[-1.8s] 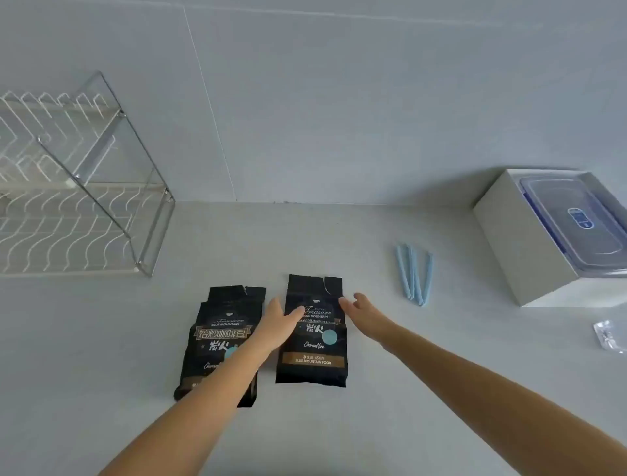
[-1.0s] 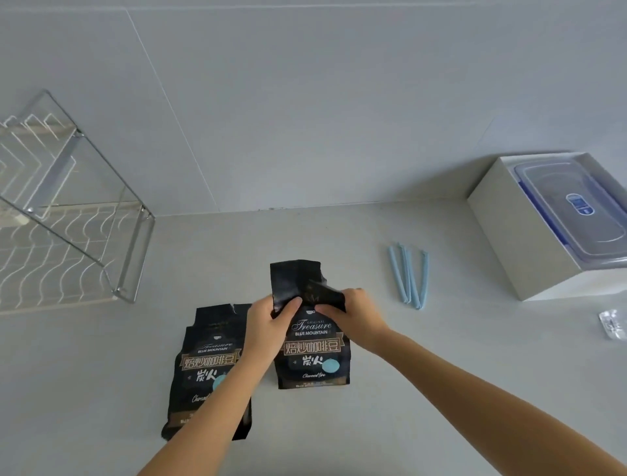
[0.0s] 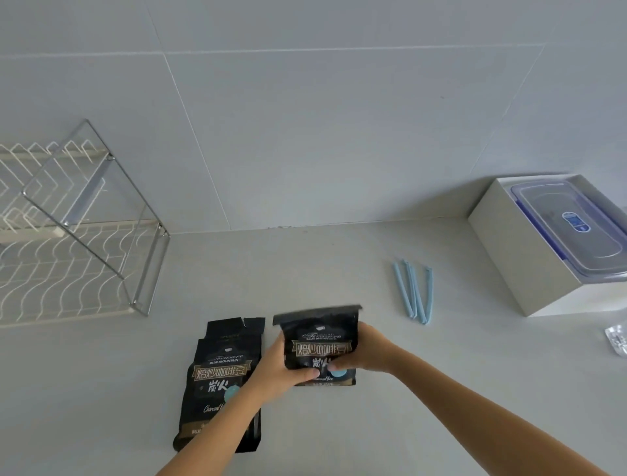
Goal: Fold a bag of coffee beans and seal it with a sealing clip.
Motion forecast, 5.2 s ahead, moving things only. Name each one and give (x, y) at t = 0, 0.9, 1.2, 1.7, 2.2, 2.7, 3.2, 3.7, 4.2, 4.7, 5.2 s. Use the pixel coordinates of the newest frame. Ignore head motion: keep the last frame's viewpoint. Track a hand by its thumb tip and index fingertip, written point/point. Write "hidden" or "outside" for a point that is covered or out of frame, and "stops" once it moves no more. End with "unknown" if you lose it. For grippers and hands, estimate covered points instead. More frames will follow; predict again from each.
black coffee bean bag: (320, 346) (339, 349) (344, 359) (331, 342) (330, 339) (330, 344) (332, 347) (330, 358) (328, 356) (326, 360) (331, 362)
left hand: (321, 373)/(309, 337) (296, 351)/(297, 323) (337, 356)/(338, 344) (310, 333)/(309, 343) (295, 325)/(301, 336) (302, 335)/(288, 324) (299, 326)/(292, 335) (309, 343)/(306, 344) (311, 334)/(312, 334) (315, 330)/(317, 338) (321, 349)/(320, 343)
right hand: (328, 368)/(325, 335) (354, 339)/(351, 329) (357, 351)/(356, 352) (351, 325)/(356, 338) (350, 325)/(353, 335) (363, 329)/(369, 312) (367, 331)/(359, 315) (351, 342)/(350, 336) (347, 328)/(347, 332) (353, 321)/(357, 346) (375, 313)/(356, 335)

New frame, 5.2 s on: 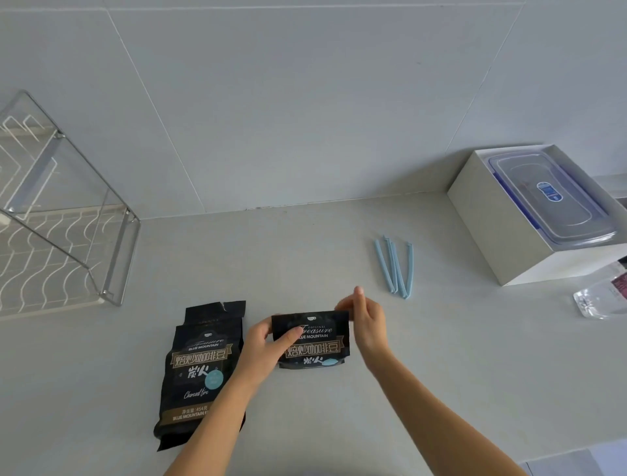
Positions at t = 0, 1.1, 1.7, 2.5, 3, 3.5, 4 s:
black coffee bean bag: (312, 341) (313, 338) (312, 340) (313, 340) (312, 342) (309, 345) (305, 353)
light blue sealing clip: (387, 265) (339, 274) (323, 311) (316, 318) (308, 327) (297, 326) (270, 330)
left hand: (302, 328)/(301, 323) (300, 322)/(299, 321) (300, 322)/(300, 314) (308, 336)/(297, 319) (305, 334)/(297, 322) (306, 334)/(299, 323) (296, 336)/(295, 336)
right hand: (356, 290)/(338, 313) (357, 307)/(354, 300) (349, 314)/(345, 306) (343, 318)/(335, 305) (335, 328)/(327, 310) (307, 326)/(292, 311) (267, 331)/(273, 319)

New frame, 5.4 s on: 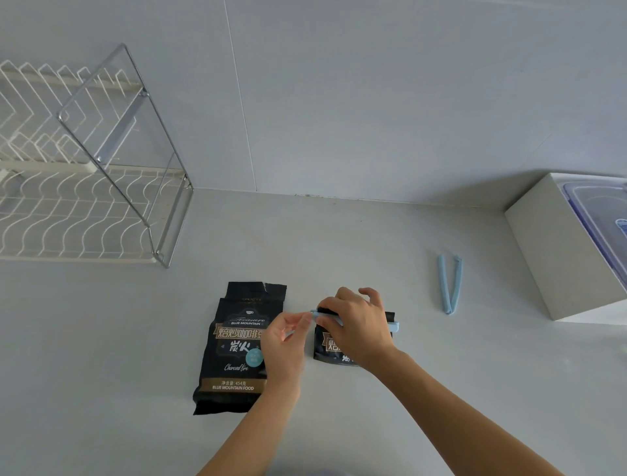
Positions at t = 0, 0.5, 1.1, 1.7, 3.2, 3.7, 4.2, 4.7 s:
black coffee bean bag: (331, 344) (343, 343) (340, 342) (339, 350) (409, 363) (409, 365) (409, 360) (406, 358)
light blue sealing clip: (333, 319) (337, 319) (405, 336) hidden hidden (411, 350) (410, 347) hidden
left hand: (311, 312)/(311, 315) (318, 308)/(313, 313) (325, 312)/(337, 311) (325, 317)/(328, 311) (415, 348)/(411, 342) (413, 352)/(406, 352) (415, 345)/(411, 341) (417, 352)/(407, 356)
right hand: (318, 311)/(319, 310) (313, 313)/(319, 308) (329, 314)/(334, 317) (329, 328)/(331, 328) (418, 356)/(415, 347) (417, 358)/(419, 348) (415, 354)/(420, 344) (409, 354)/(400, 338)

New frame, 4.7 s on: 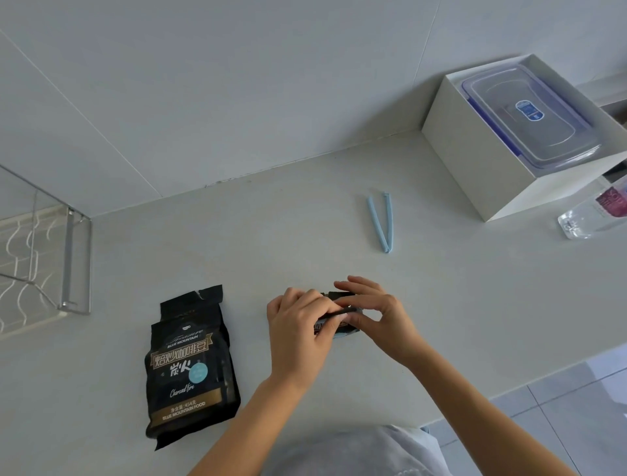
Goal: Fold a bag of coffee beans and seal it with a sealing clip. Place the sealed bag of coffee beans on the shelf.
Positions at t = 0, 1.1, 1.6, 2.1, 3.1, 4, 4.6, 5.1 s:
black coffee bean bag: (338, 319) (309, 321) (314, 321) (324, 311) (200, 278) outside outside outside
light blue sealing clip: hidden (274, 313) (279, 313) (318, 303) (172, 275) outside outside outside
left hand: (345, 310)/(337, 317) (294, 303)/(296, 288) (301, 308)/(304, 300) (304, 335)/(283, 298) (161, 341)/(117, 303) outside outside outside
right hand: (340, 313)/(329, 301) (281, 295)/(282, 297) (286, 303)/(289, 306) (346, 334)/(341, 291) (197, 334)/(186, 283) outside outside outside

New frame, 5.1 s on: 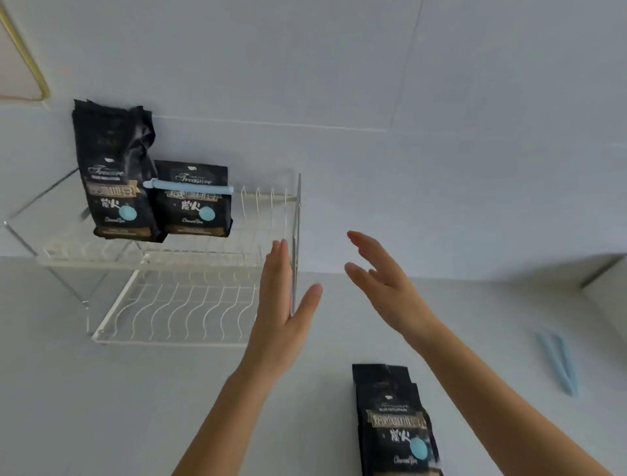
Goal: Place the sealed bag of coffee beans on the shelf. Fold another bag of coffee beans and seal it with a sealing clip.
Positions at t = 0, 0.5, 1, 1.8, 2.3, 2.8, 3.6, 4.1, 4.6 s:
black coffee bean bag: (395, 430) (397, 433) (454, 435) (541, 408) (553, 401) (539, 395) (526, 395) (538, 400) (532, 411)
left hand: (320, 283)/(285, 233) (393, 424)/(363, 386) (452, 408)/(444, 390) (515, 396)/(524, 392) (541, 389)/(548, 378) (511, 388)/(514, 380) (500, 386)/(504, 383) (503, 392)/(486, 356) (515, 400)/(518, 396)
right hand: (345, 262)/(346, 229) (419, 409)/(424, 399) (468, 418)/(470, 408) (547, 391)/(549, 385) (562, 406)/(567, 395) (548, 389)/(552, 377) (538, 386)/(535, 383) (548, 399)/(573, 354) (544, 397)/(548, 397)

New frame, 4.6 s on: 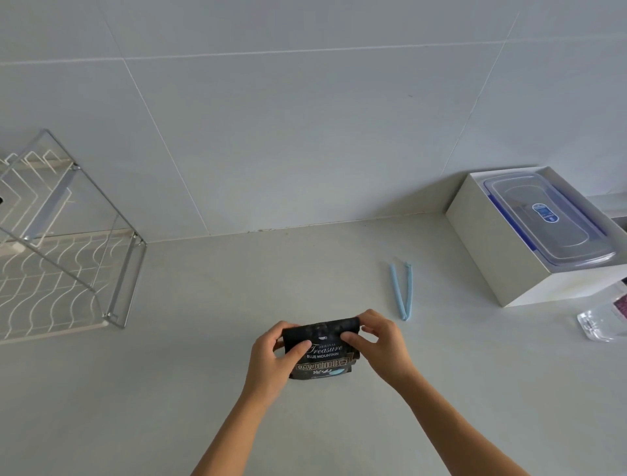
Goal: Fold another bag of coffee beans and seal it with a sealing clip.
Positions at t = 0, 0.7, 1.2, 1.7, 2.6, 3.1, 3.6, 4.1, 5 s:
light blue sealing clip: (403, 291) (403, 291) (403, 291) (403, 291) (369, 299) (329, 318) (315, 325) (307, 328) (305, 325)
left hand: (308, 343)/(306, 339) (318, 338)/(309, 311) (315, 334)/(307, 312) (314, 335)/(307, 312) (313, 331)/(308, 324) (312, 333)/(309, 321) (313, 331)/(313, 321) (313, 329)/(313, 321) (288, 327)/(295, 322)
right hand: (342, 334)/(346, 333) (332, 325)/(335, 330) (343, 325)/(341, 320) (340, 325)/(337, 322) (393, 325)/(393, 323) (370, 322)/(366, 318) (354, 325)/(358, 315) (324, 327)/(316, 308) (321, 321)/(316, 313)

